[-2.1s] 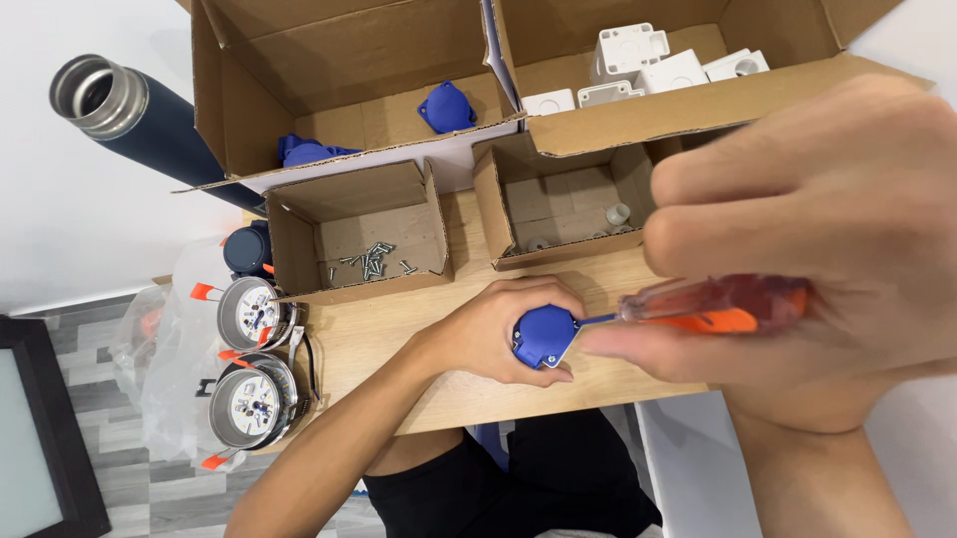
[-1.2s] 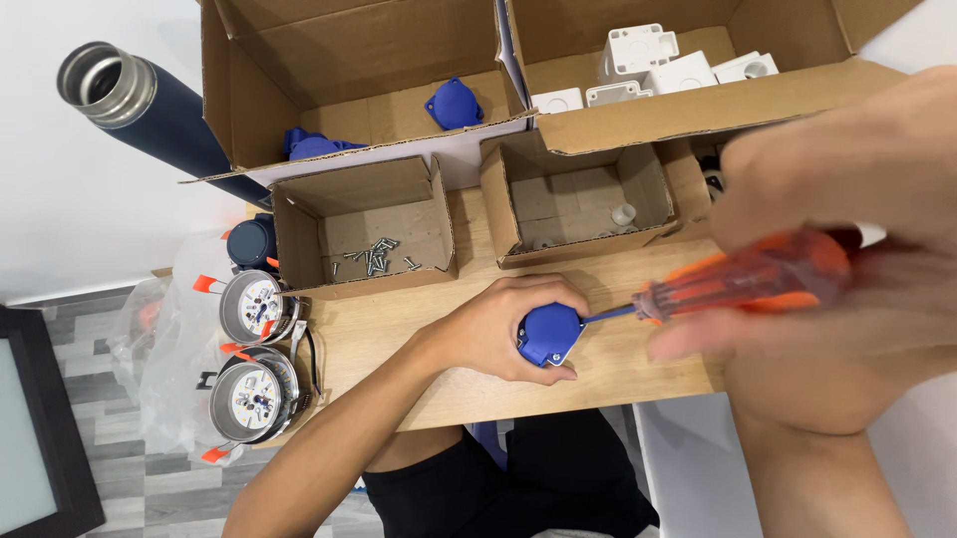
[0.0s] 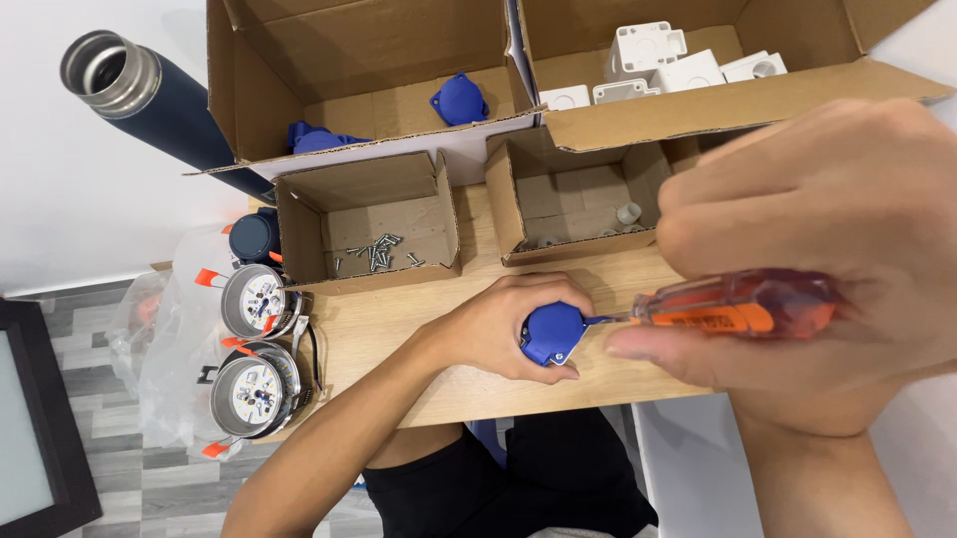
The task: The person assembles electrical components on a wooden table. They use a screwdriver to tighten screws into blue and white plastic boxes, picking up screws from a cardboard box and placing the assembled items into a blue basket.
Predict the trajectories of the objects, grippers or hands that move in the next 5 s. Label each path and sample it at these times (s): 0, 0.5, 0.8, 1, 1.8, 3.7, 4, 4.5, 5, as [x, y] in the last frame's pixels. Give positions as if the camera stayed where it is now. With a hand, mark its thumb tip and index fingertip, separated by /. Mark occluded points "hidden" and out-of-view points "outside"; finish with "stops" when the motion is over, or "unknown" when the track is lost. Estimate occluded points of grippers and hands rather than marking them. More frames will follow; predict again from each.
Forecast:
orange-handled screwdriver: [688, 306] [683, 305] [695, 301] [687, 292] [698, 313] hidden hidden hidden [676, 350]
right hand: [695, 362]/[713, 280] [706, 358]/[710, 272] [709, 373]/[702, 280] [660, 359]/[715, 285] [659, 363]/[673, 306] unknown

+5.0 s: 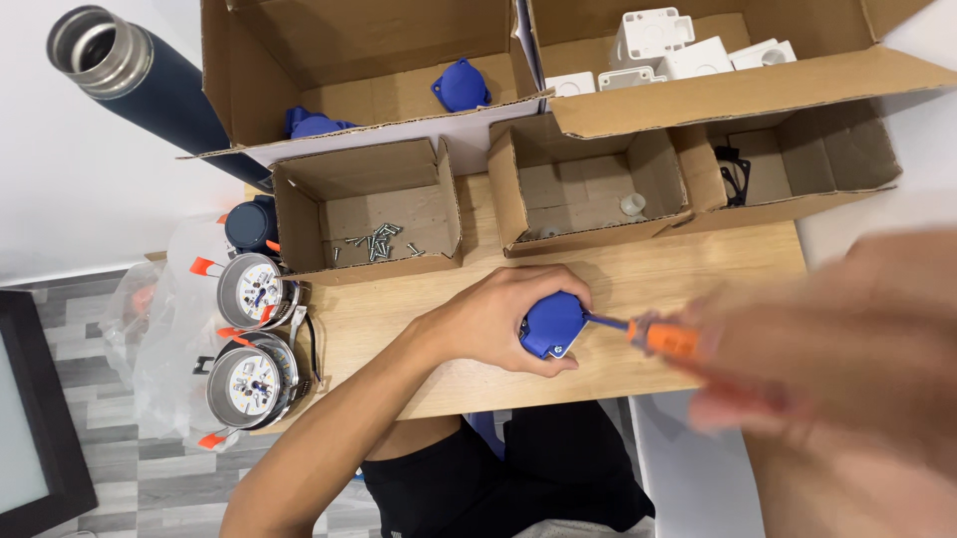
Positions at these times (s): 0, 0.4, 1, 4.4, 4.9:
orange-handled screwdriver: [673, 342] [707, 266] [708, 266] hidden hidden
assembled blue and white socket box: [553, 324] [551, 321] [548, 323] [374, 462] hidden
left hand: [571, 369]/[584, 308] [565, 390]/[581, 305] [553, 375]/[580, 306] [390, 464]/[365, 461] [368, 390]/[353, 388]
right hand: [711, 432]/[697, 379] [719, 229]/[747, 275] [747, 281]/[696, 251] unknown

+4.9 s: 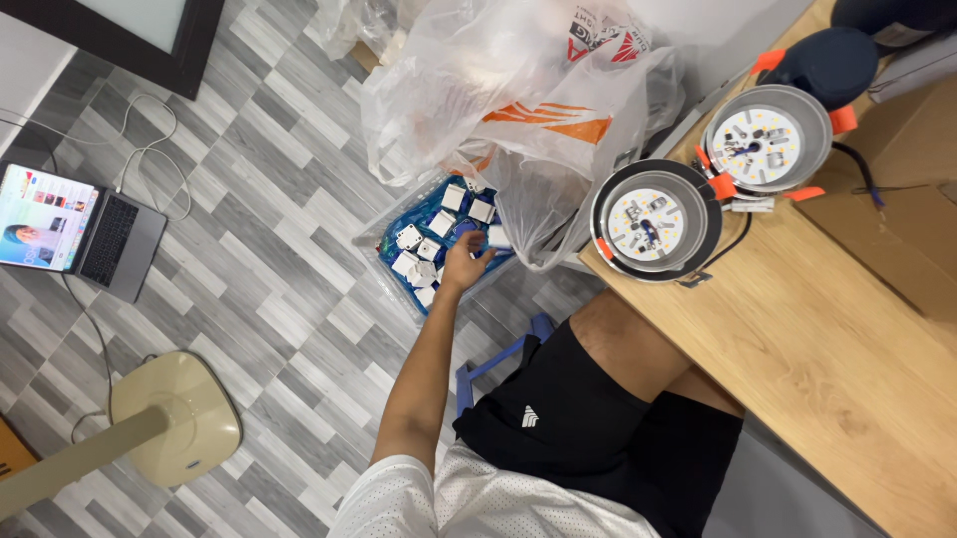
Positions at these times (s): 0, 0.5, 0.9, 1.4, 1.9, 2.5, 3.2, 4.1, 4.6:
orange-handled screwdriver: hidden outside [946, 488] [915, 449] [895, 435] [909, 442] [923, 440] stops
blue socket with black terminal: hidden hidden hidden hidden hidden outside outside [842, 424] [840, 420]
left hand: [495, 251]/[483, 235] [451, 278]/[447, 270] [425, 125]/[419, 113] outside outside outside outside [929, 507]/outside [921, 518]/outside

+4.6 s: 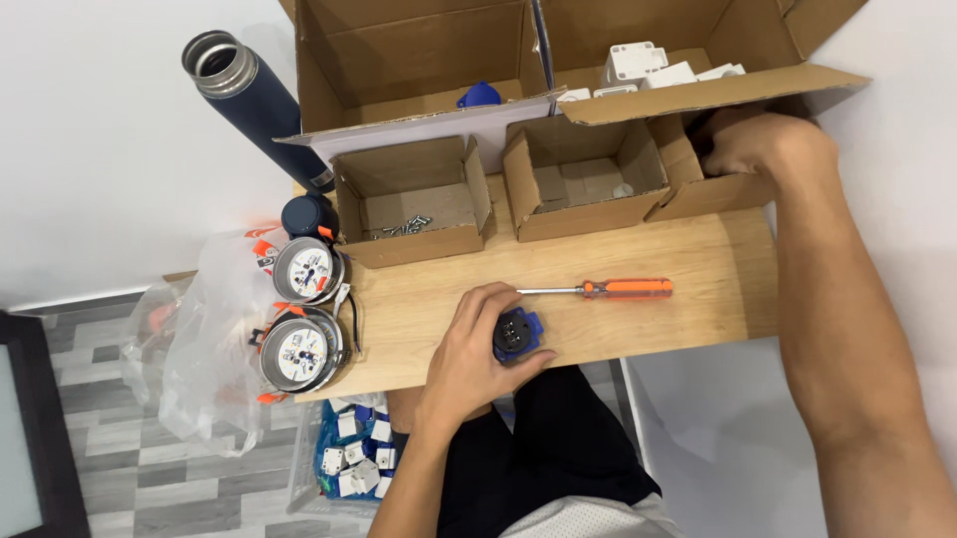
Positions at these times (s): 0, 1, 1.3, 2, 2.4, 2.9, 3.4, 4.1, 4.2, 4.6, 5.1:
blue socket with black terminal: [516, 335] [533, 333] [528, 329] [532, 329] [531, 330] [532, 328] [535, 331] stops
black rubber gasket: hidden [727, 177] [630, 279] [536, 325] [532, 330] [532, 328] [535, 329] [537, 324] [537, 323] [537, 321] [541, 329]
left hand: [550, 354]/[519, 299] [564, 363]/[530, 313] [543, 347]/[517, 304] [523, 360]/[518, 289] [522, 357]/[520, 294] [523, 352]/[523, 290] [527, 354]/[528, 309] [532, 345]/[530, 346] [532, 343]/[529, 346] [529, 339]/[526, 346] [530, 352]/[524, 349]
right hand: [718, 172]/[698, 167] [763, 181]/[766, 154] [666, 277]/[679, 255] [556, 317]/[549, 307] [554, 319]/[545, 309] [553, 316]/[544, 309] [565, 323]/[542, 312] [559, 345]/[556, 354] [561, 340]/[556, 352] [558, 337]/[554, 340] [569, 339]/[558, 336]

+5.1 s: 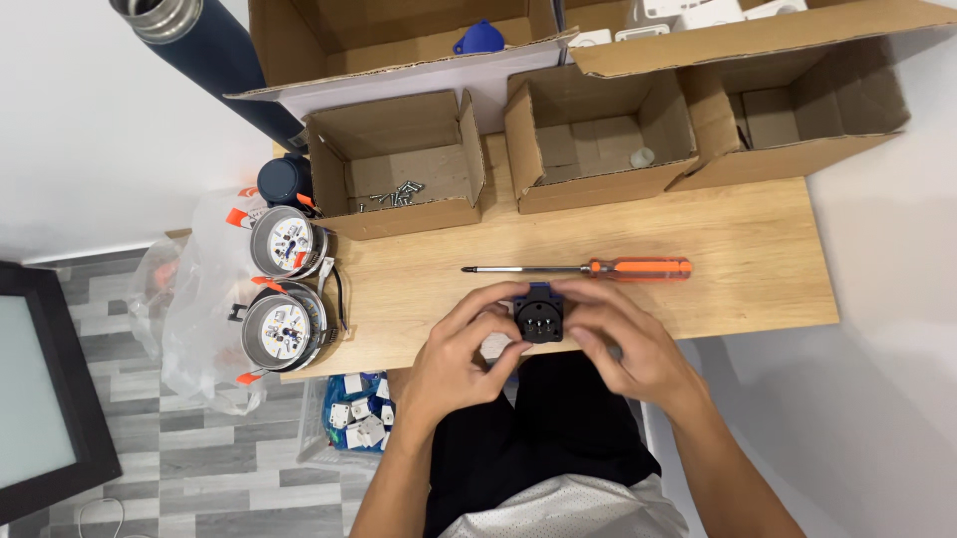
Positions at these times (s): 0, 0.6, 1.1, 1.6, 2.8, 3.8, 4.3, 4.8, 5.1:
blue socket with black terminal: [540, 315] [539, 318] [537, 324] [534, 327] [485, 324] [482, 314] [470, 296] [470, 292] [466, 309]
black rubber gasket: [540, 317] [539, 321] [537, 326] [534, 328] [485, 324] [482, 312] [469, 294] [467, 292] [467, 309]
white plastic box base: [668, 6] [668, 6] [668, 6] [668, 6] [668, 6] outside [576, 300] [538, 328] [535, 316]
left hand: [526, 342]/[519, 339] [527, 341]/[530, 302] [514, 321]/[524, 310] [517, 320]/[512, 316] [506, 348]/[492, 278] [477, 340]/[486, 273] [473, 321]/[451, 256] [471, 321]/[455, 268] [473, 332]/[448, 279]
right hand: [570, 328]/[559, 324] [559, 301]/[553, 298] [554, 310]/[549, 306] [548, 317]/[545, 311] outside [663, 12]/outside [569, 339]/[578, 255] [542, 362]/[536, 288] [536, 350]/[541, 277]

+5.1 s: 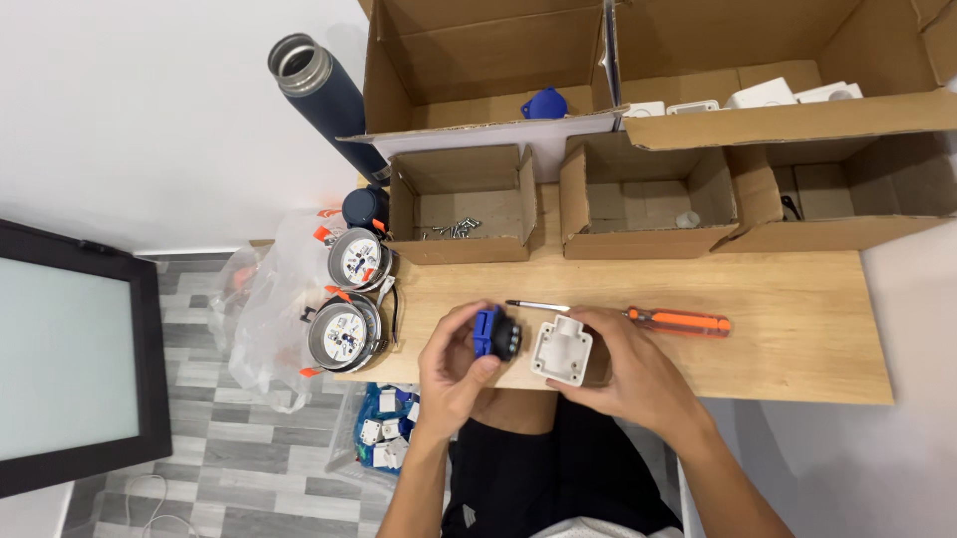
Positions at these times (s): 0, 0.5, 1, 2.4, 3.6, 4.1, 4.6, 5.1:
blue socket with black terminal: [496, 333] [534, 340] [543, 339] [536, 348] [541, 352] [538, 346] [538, 345] [527, 344]
white plastic box base: [562, 351] [558, 344] [553, 345] [537, 352] [539, 355] [535, 350] [534, 352] [526, 351]
small white round cap: hidden hidden hidden hidden [650, 197] [663, 268] [622, 349] [584, 350]
left hand: [500, 354]/[484, 304] [565, 372]/[526, 322] [570, 372]/[543, 321] [549, 380]/[543, 336] [547, 386]/[544, 338] [551, 379]/[542, 333] [551, 370]/[545, 325] [545, 373]/[531, 324]
right hand: [560, 384]/[571, 314] [547, 380]/[569, 312] [548, 378]/[562, 316] [575, 357]/[565, 303] [654, 219]/[656, 200] [639, 285]/[666, 264] [612, 364]/[623, 335] [583, 359]/[583, 341]

